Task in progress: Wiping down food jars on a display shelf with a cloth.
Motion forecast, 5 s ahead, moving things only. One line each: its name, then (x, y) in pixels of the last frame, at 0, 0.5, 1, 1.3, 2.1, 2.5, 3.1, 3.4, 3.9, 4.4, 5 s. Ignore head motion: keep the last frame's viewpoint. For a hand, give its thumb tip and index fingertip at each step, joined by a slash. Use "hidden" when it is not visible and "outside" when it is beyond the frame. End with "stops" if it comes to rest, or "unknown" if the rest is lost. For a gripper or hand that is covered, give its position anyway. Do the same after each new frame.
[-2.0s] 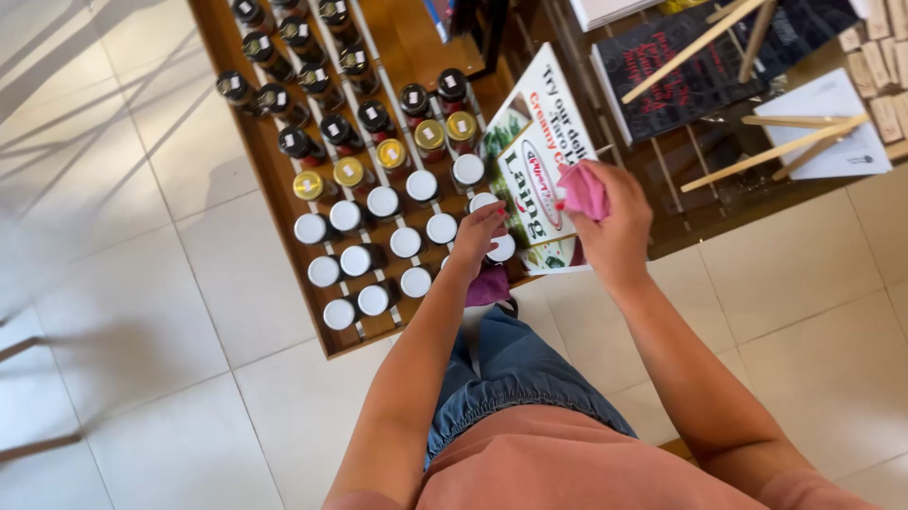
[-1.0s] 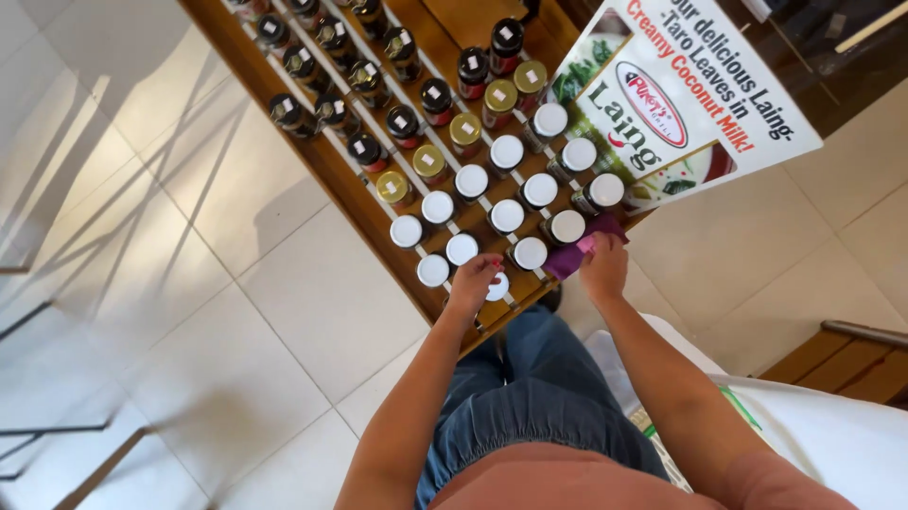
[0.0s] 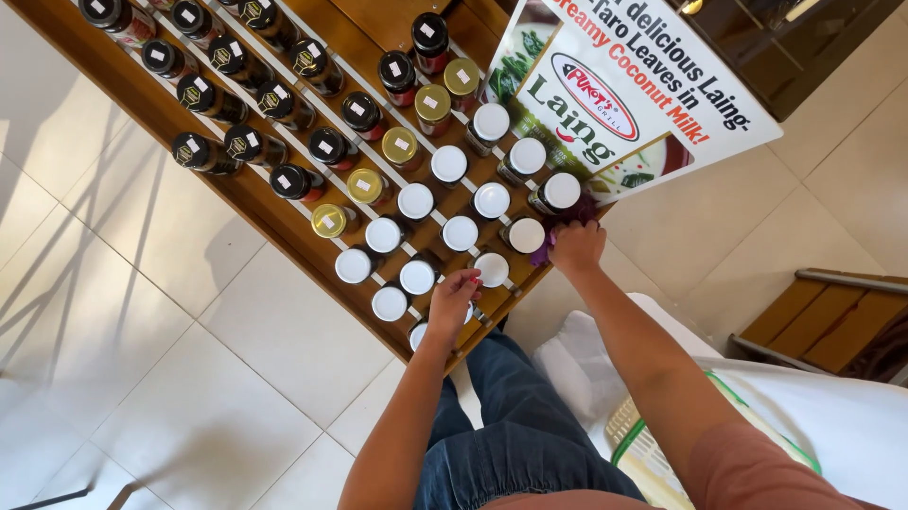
pink cloth: hidden hidden hidden (451, 369) (404, 352) (454, 325) (468, 321) (434, 335) (459, 322) (404, 345) (306, 386)
dark purple cloth: (559, 235) (508, 296) (443, 346) (426, 353) (418, 389) stops
white-lidded Laing jar: (423, 337) (423, 337) (423, 337) (444, 338) (431, 344) (424, 347) (414, 329) (406, 312) (424, 291) (399, 303) (363, 271)
left hand: (473, 282)/(480, 274) (425, 303)/(433, 294) (405, 358)/(404, 336) (431, 366)/(405, 323) (423, 348)/(414, 326) (420, 380)/(404, 344) (410, 380)/(397, 335) (397, 368)/(392, 319) (422, 347)/(385, 297) (405, 363)/(375, 287) (366, 306)/(349, 256)
right hand: (555, 249)/(559, 237) (500, 312)/(507, 309) (435, 372)/(445, 357) (443, 380)/(446, 356) (412, 368)/(404, 336) (447, 332)/(462, 302) (472, 319)/(464, 297) (433, 348)/(438, 310) (435, 354)/(444, 279) (461, 294)/(424, 274) (290, 424)/(329, 349)

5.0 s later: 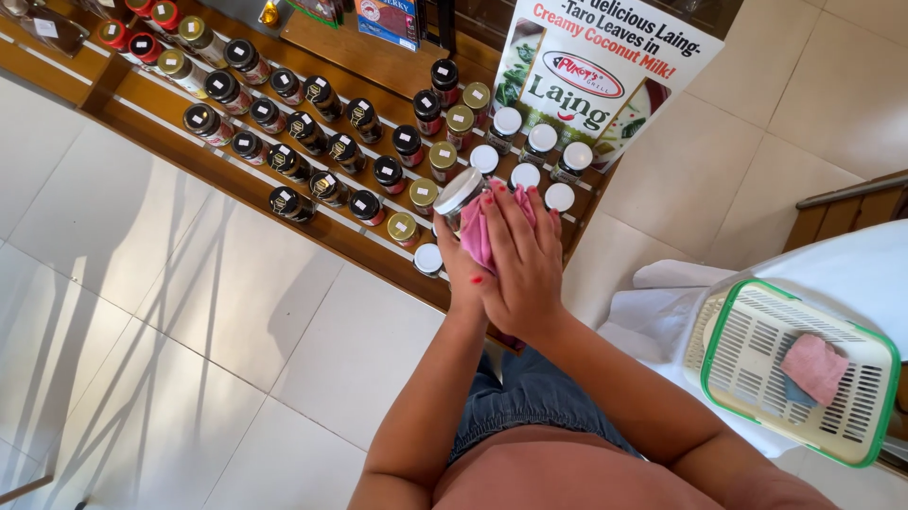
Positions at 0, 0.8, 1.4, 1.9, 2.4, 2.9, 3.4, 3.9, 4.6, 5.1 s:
pink cloth: (482, 234) (526, 187) (526, 273) (502, 300) (501, 297) (520, 287) (518, 274) (539, 263) (511, 236) (519, 202)
white-lidded Laing jar: (468, 207) (526, 257) (524, 283) (498, 296) stops
white-lidded Laing jar: (524, 273) (524, 273) (524, 273) (524, 273) (524, 273) (524, 273) (526, 274) (530, 269) (519, 268) (512, 219)
left hand: (488, 211)/(461, 188) (542, 278)/(525, 223) (527, 320)/(533, 263) (470, 300)/(484, 282) (479, 300)/(482, 287) (480, 300)/(484, 287) (484, 304)/(489, 292) (503, 297)/(496, 271) (524, 271)/(528, 232) (505, 205)/(516, 189)
right hand: (476, 266)/(495, 201) (547, 181)/(532, 164) (526, 311)/(520, 261) (498, 319)/(506, 284) (496, 317)/(506, 284) (518, 300)/(524, 277) (526, 291)/(514, 261) (543, 279)/(536, 240) (517, 231)/(500, 218) (497, 233)/(499, 190)

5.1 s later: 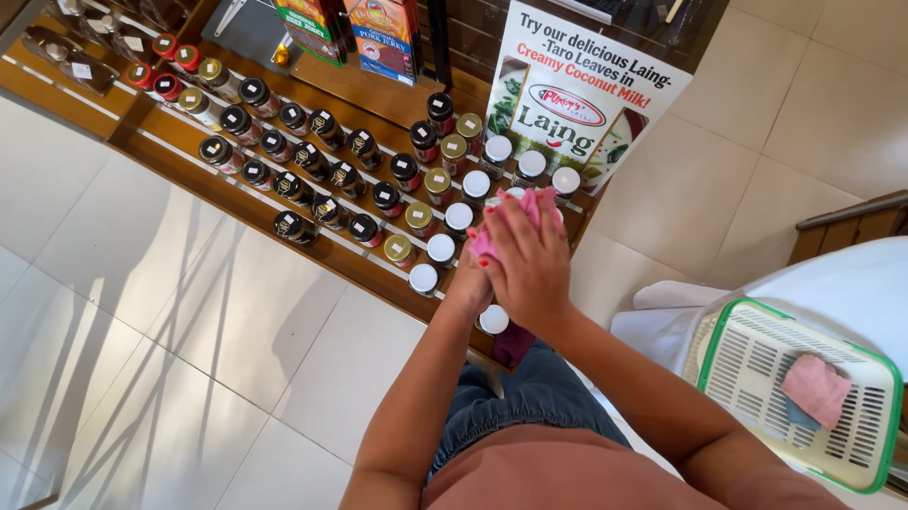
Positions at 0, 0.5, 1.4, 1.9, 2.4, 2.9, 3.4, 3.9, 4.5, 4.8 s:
pink cloth: (508, 224) (525, 251) (534, 251) (553, 260) (548, 252) (586, 226) (538, 252) (536, 279) (520, 290) (519, 287)
white-lidded Laing jar: (508, 241) (504, 243) (503, 218) (499, 217) (501, 223) (499, 232) (527, 277) (528, 284) (517, 289) (518, 287)
left hand: (499, 228)/(511, 212) (491, 250)/(508, 212) (512, 233)/(487, 201) (510, 234)/(484, 204) (507, 233)/(490, 210) (502, 241)/(488, 214) (526, 289)/(530, 244) (519, 284)/(508, 250) (494, 295)/(496, 278) (495, 290)/(497, 279)
right hand: (488, 253)/(488, 213) (521, 270)/(525, 232) (537, 221)/(507, 206) (570, 243)/(546, 235) (559, 234)/(530, 222) (607, 213)/(598, 193) (546, 278)/(515, 233) (538, 302)/(527, 265) (528, 308)/(515, 274) (527, 306)/(513, 276)

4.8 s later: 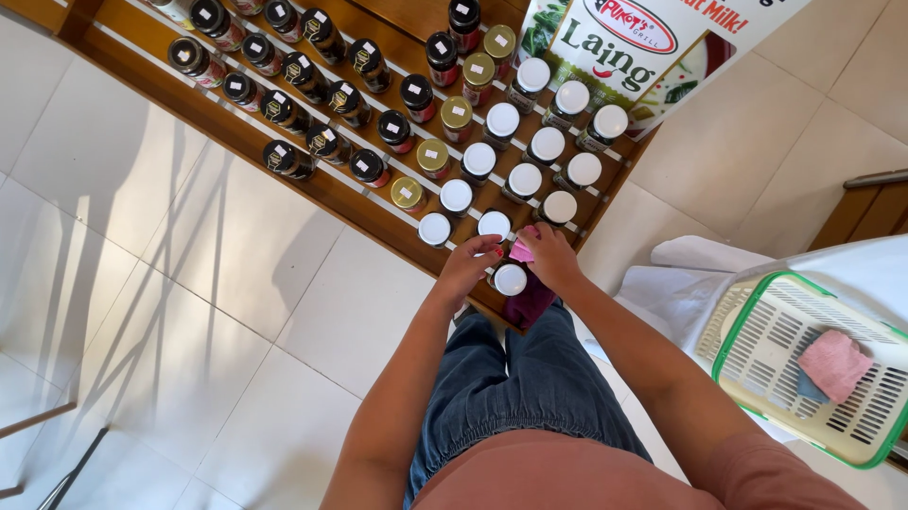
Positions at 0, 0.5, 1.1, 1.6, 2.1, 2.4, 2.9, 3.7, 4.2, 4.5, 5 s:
pink cloth: (524, 246) (537, 247) (541, 216) (572, 200) (533, 189) (571, 129) (538, 190) (612, 180) (576, 235) (593, 221) (571, 194)
white-lidded Laing jar: (558, 208) (558, 208) (550, 215) (556, 215) (531, 235) (521, 210) (524, 194) (563, 193) (561, 184) (548, 178) (572, 229)
left hand: (497, 254)/(501, 240) (505, 249)/(510, 235) (505, 247)/(510, 235) (529, 231)/(520, 204) (515, 240)/(528, 195) (511, 223)/(516, 185) (469, 185)/(528, 163) (545, 201)/(557, 168) (567, 216)/(537, 162) (554, 203)/(535, 157) (566, 238)/(571, 199)
right hand: (530, 266)/(518, 234) (542, 261)/(532, 231) (548, 236)/(540, 201) (574, 220)/(562, 176) (527, 192)/(508, 166) (584, 105)/(561, 88) (520, 216)/(524, 170) (626, 147)/(579, 126) (578, 192)/(547, 173) (617, 189)/(582, 172) (598, 181)/(566, 146)

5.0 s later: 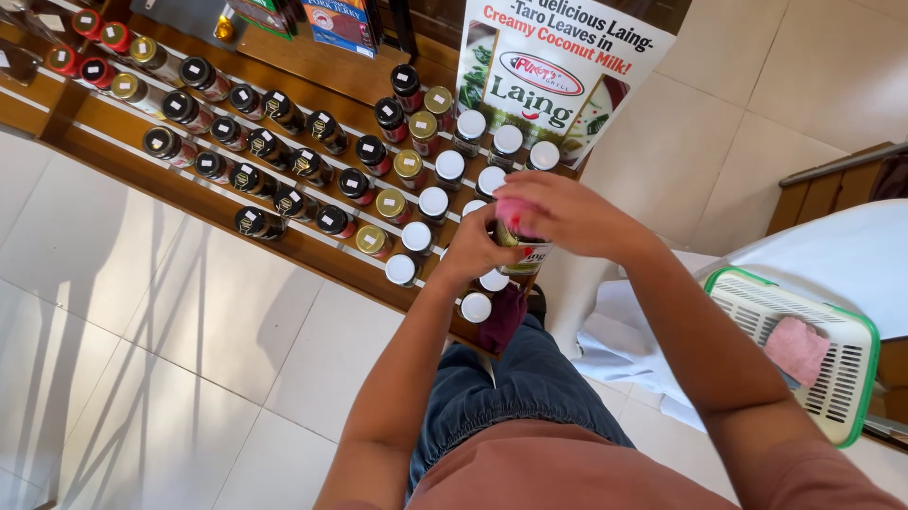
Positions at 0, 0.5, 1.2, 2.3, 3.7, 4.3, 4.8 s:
pink cloth: (514, 213) (537, 243) (508, 245) (502, 242) (519, 210) (543, 185) (509, 149)
left hand: (522, 254)/(522, 220) (527, 272)/(530, 220) (492, 275)/(489, 268) (503, 291)/(495, 265) (523, 272)/(506, 234) (536, 243)/(503, 204) (528, 210)/(518, 174)
right hand: (534, 199)/(503, 173) (547, 267)/(520, 229) (518, 262)/(507, 231) (508, 263)/(499, 228) (529, 228)/(517, 196) (548, 204)/(540, 166) (503, 167)/(496, 148)

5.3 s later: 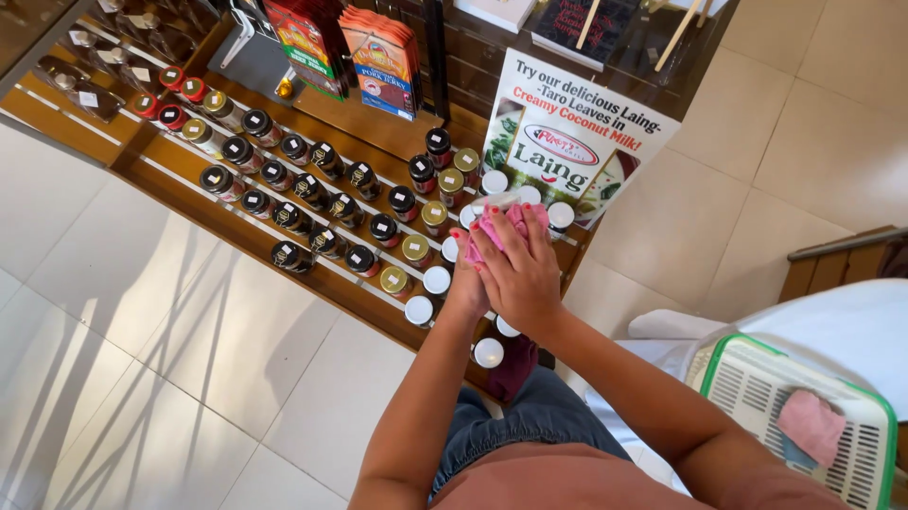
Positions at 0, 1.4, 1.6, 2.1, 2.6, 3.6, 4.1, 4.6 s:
pink cloth: (497, 231) (553, 273) (568, 229) (557, 259) (565, 250) (543, 258) (565, 209) (565, 219)
white-lidded Laing jar: (504, 227) (513, 236) (544, 259) (551, 272) (562, 261) (550, 258) (556, 263) (556, 263)
left hand: (460, 227)/(506, 216) (542, 256)/(506, 221) (568, 283)/(539, 247) (567, 302)/(561, 250) (538, 290)/(528, 269) (537, 303)/(533, 284) (537, 299)/(532, 279) (538, 289)/(533, 270)
right hand: (483, 265)/(478, 229) (570, 259)/(549, 248) (588, 221)/(567, 210) (570, 286)/(541, 246) (565, 271)/(563, 237) (543, 275)/(545, 244) (566, 215)/(565, 190) (571, 237)/(565, 203)

